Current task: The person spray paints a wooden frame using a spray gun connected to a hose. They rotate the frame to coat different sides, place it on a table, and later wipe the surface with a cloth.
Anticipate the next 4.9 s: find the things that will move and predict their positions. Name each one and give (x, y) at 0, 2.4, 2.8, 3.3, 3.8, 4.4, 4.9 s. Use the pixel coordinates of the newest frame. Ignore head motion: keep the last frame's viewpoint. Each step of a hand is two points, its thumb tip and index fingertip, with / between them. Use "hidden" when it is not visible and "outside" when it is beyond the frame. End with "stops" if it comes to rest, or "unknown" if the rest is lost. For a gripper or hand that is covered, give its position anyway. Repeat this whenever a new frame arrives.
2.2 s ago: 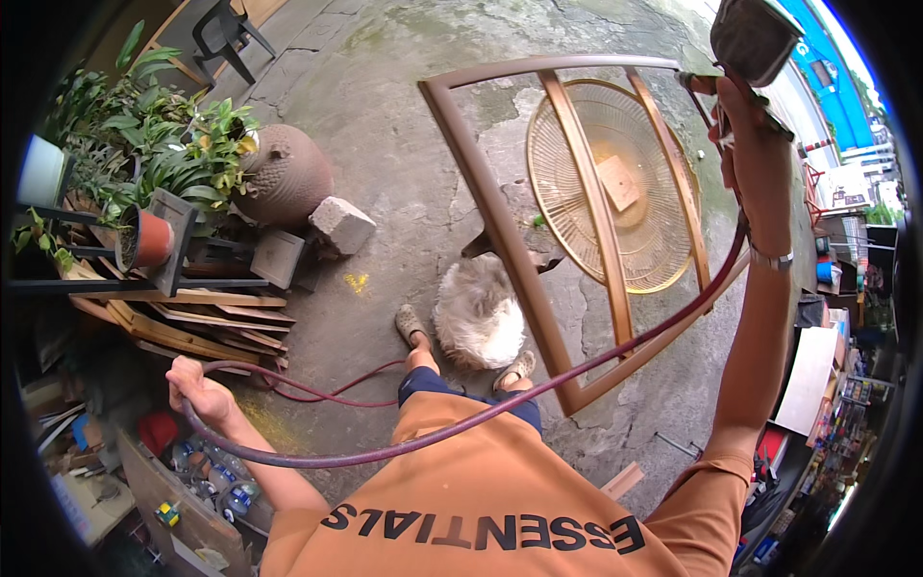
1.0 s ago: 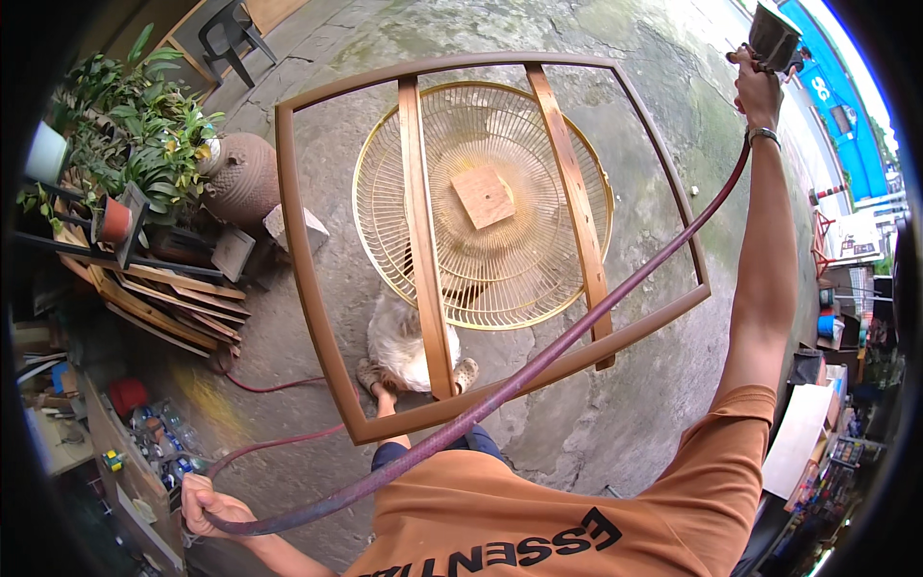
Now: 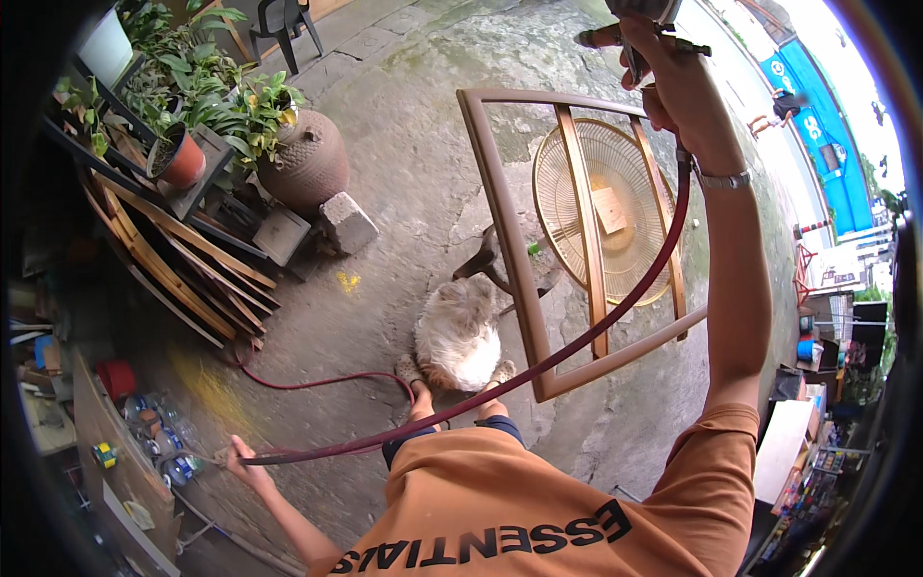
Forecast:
spray gun with metal cup: (639, 29) (867, 275) (861, 183) (779, 78) (741, 76) (778, 176) (811, 271)
red air hose: (490, 394) outside outside outside outside (644, 26) (686, 75)
left hand: (231, 436)/(246, 454) outside outside outside outside (627, 4)/outside (643, 18)/(629, 13)
right hand: (645, 19)/(612, 35) (876, 251)/(869, 283) (850, 162)/(857, 206) (773, 67)/(779, 94) (724, 71)/(715, 82) (762, 168)/(754, 180) (798, 257)/(788, 272)

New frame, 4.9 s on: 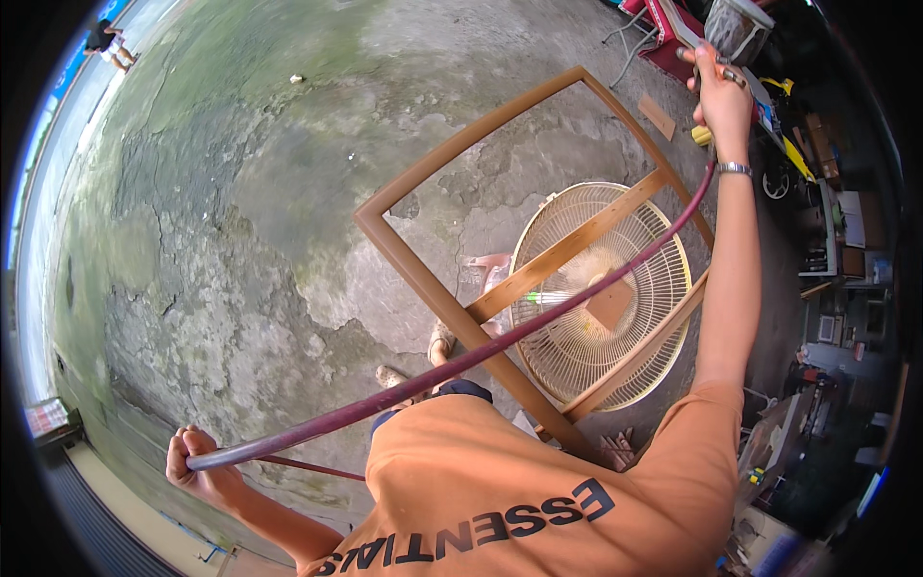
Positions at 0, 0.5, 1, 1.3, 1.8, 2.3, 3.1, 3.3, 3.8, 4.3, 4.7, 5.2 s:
spray gun with metal cup: (727, 50) (744, 106) (803, 258) (813, 324) (795, 462) (725, 551) (753, 480) (759, 475) (769, 447) (783, 369) (784, 367) (778, 380)
red air hose: (469, 362) (504, 376) (553, 452) (583, 475) (568, 529) (527, 536) (628, 492) (635, 488) (653, 466) (681, 435) (679, 434) (690, 437)
left hand: (182, 435)/(199, 462) (174, 426)/(173, 423) (188, 392)/(196, 427) (216, 386)/(215, 421) (285, 419)/(272, 434) (364, 434)/(356, 431) (497, 437)/(493, 433) (516, 440)/(512, 433) (506, 434)/(495, 434) (561, 448)/(559, 445) (555, 472)/(565, 451) (572, 465)/(600, 441)
right hand: (692, 46)/(680, 53) (721, 101)/(706, 109) (784, 254)/(771, 253) (797, 320)/(785, 316) (782, 456)/(783, 445) (722, 556)/(725, 543) (751, 475)/(751, 464) (756, 469)/(754, 458) (764, 443)/(762, 433) (772, 374)/(768, 360) (769, 376)/(764, 360) (763, 392)/(757, 371)

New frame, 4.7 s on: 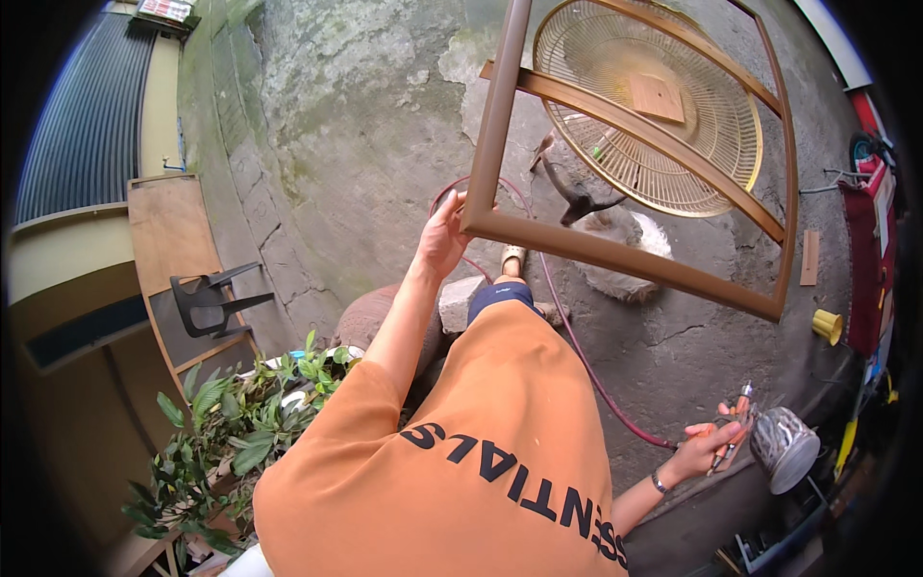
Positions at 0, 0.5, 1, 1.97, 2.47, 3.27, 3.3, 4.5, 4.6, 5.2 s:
spray gun with metal cup: (761, 439) (760, 413) (764, 410) (766, 401) (767, 434) (760, 418) (767, 417) (455, 569) (441, 558) outside
red air hose: (584, 361) (591, 373) (593, 365) (613, 345) (654, 339) (675, 348) (680, 363) (480, 575) outside (452, 563)
left hand: (452, 192)/(483, 195) (473, 168)/(523, 178) (480, 155)/(536, 192) (487, 193)/(504, 211) (456, 260)/(452, 271) (640, 353)/(635, 349) (643, 364)/(634, 360) (523, 543)/(500, 524) (503, 547)/(477, 541) outside
right hand: (741, 423)/(748, 404) (733, 402)/(739, 382) (734, 393)/(743, 376) (736, 384)/(732, 368) (745, 403)/(737, 392) (724, 409)/(732, 385) (726, 412)/(735, 386) (475, 568)/(467, 568) (464, 576)/(455, 575) (467, 548)/(455, 538)

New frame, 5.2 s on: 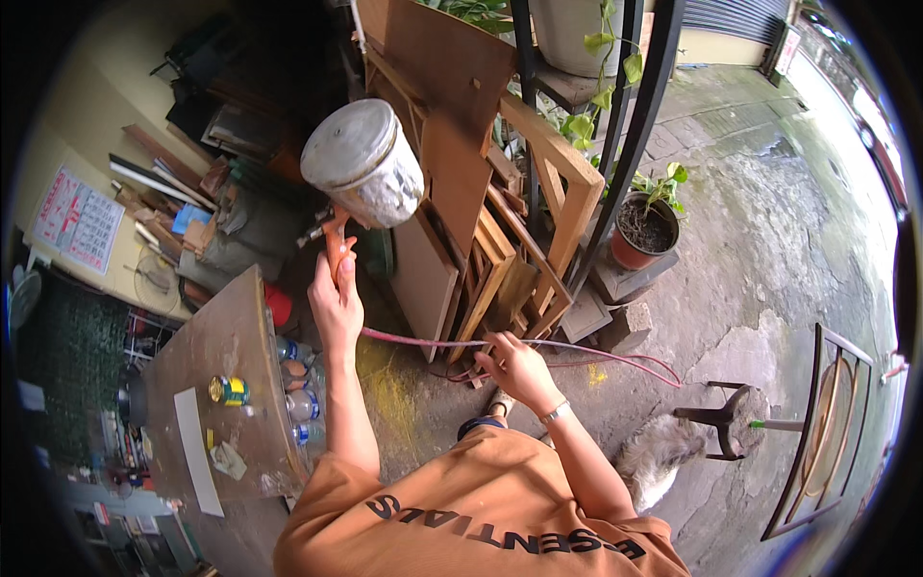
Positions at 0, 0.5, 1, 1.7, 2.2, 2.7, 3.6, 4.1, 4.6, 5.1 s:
spray gun with metal cup: (353, 195) (478, 120) (486, 113) (477, 128) (466, 126) (465, 127) (501, 243) (423, 296) (443, 168) (452, 105)
red air hose: (483, 343) (512, 306) (535, 311) (539, 316) (499, 306) (513, 307) (646, 347) (570, 400) (604, 360) (474, 313)
left hand: (352, 255)/(350, 244) (454, 165)/(449, 171) (458, 160)/(453, 167) (462, 176)/(458, 176) (464, 177)/(458, 177) (464, 178)/(460, 176) (483, 248)/(481, 214) (468, 281)/(508, 258) (437, 264)/(438, 245) (431, 162)/(430, 167)
right hand: (480, 362)/(490, 343) (560, 400)/(566, 401) (478, 243)/(498, 222) (486, 253)/(498, 242) (509, 315)/(515, 314) (519, 358)/(525, 359) (549, 285)/(565, 239) (499, 335)/(493, 308) (419, 229)/(440, 215) (479, 212)/(500, 185)

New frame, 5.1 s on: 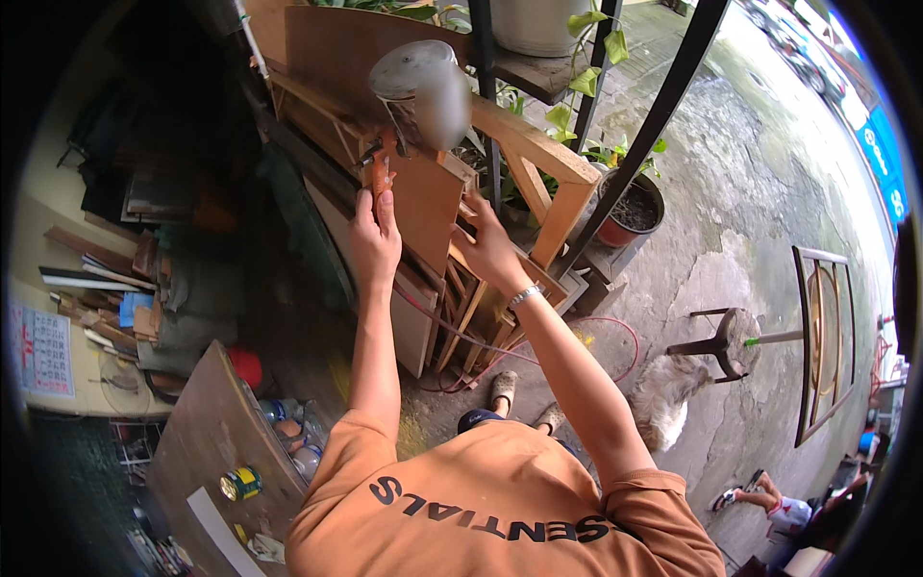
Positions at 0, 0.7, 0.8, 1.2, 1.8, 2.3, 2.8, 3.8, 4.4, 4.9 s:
spray gun with metal cup: (404, 123) (430, 146) (430, 149) (481, 142) (481, 142) hidden hidden hidden hidden hidden
red air hose: (483, 345) (624, 372) (622, 377) (597, 387) stops
brown wooden picture frame: (825, 340) (825, 340) (825, 340) (825, 340) (825, 340) (825, 340) (824, 352) (834, 340) hidden outside
left hand: (388, 193)/(385, 198) (414, 204)/(400, 195) (416, 204)/(399, 195) (447, 253)/(423, 246) (708, 398)/(711, 394) (773, 369)/(767, 372) (779, 332)/(774, 335) (797, 349)/(787, 356) outside outside
right hand: (453, 233)/(466, 197) (506, 322)/(510, 318) (536, 356)/(538, 352) (584, 478)/(580, 484) (636, 497)/(630, 501) (719, 523)/(712, 527) (809, 466)/(804, 467) (857, 323)/(851, 329) (891, 332)/(880, 345) (820, 484)/(799, 493)

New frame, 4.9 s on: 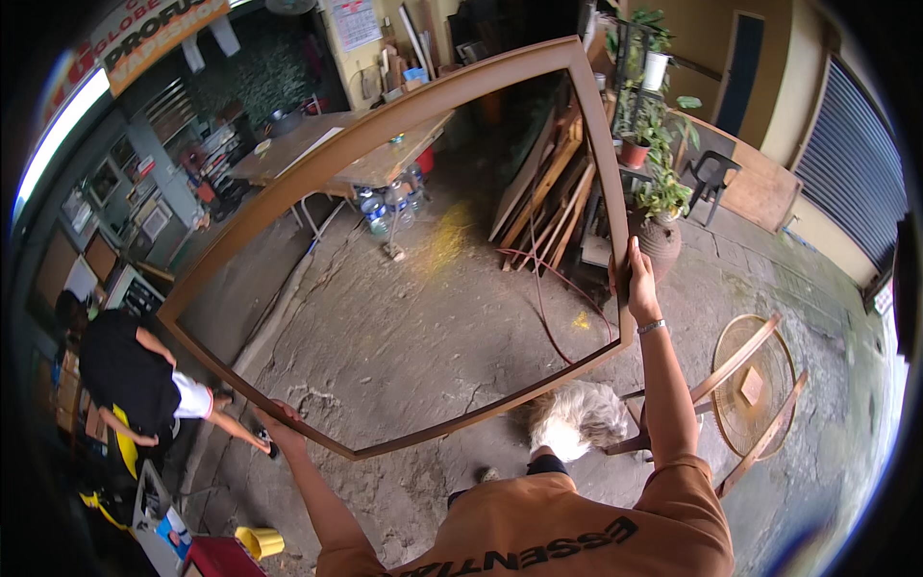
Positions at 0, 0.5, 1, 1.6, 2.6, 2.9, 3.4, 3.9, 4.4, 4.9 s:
brown wooden picture frame: (425, 260) (343, 280) (343, 245) (253, 271) (144, 321) (145, 309) (151, 296) (154, 306) (144, 318) (173, 342)
left hand: (256, 407)/(279, 407) (251, 411)/(271, 407) (239, 304)/(257, 307) (190, 361)/(207, 356) (111, 369)/(117, 356) (110, 369)/(113, 355) (123, 375)/(121, 361) (132, 383)/(128, 368) (138, 402)/(135, 389) (201, 453)/(206, 443)
right hand: (638, 236)/(616, 264) (542, 207)/(533, 231) (522, 237)/(511, 249) (408, 212)/(401, 224) (209, 163)/(214, 173) (177, 164)/(183, 173) (148, 170)/(151, 177) (131, 191)/(136, 196) (120, 207)/(126, 211) (110, 267)/(120, 277)

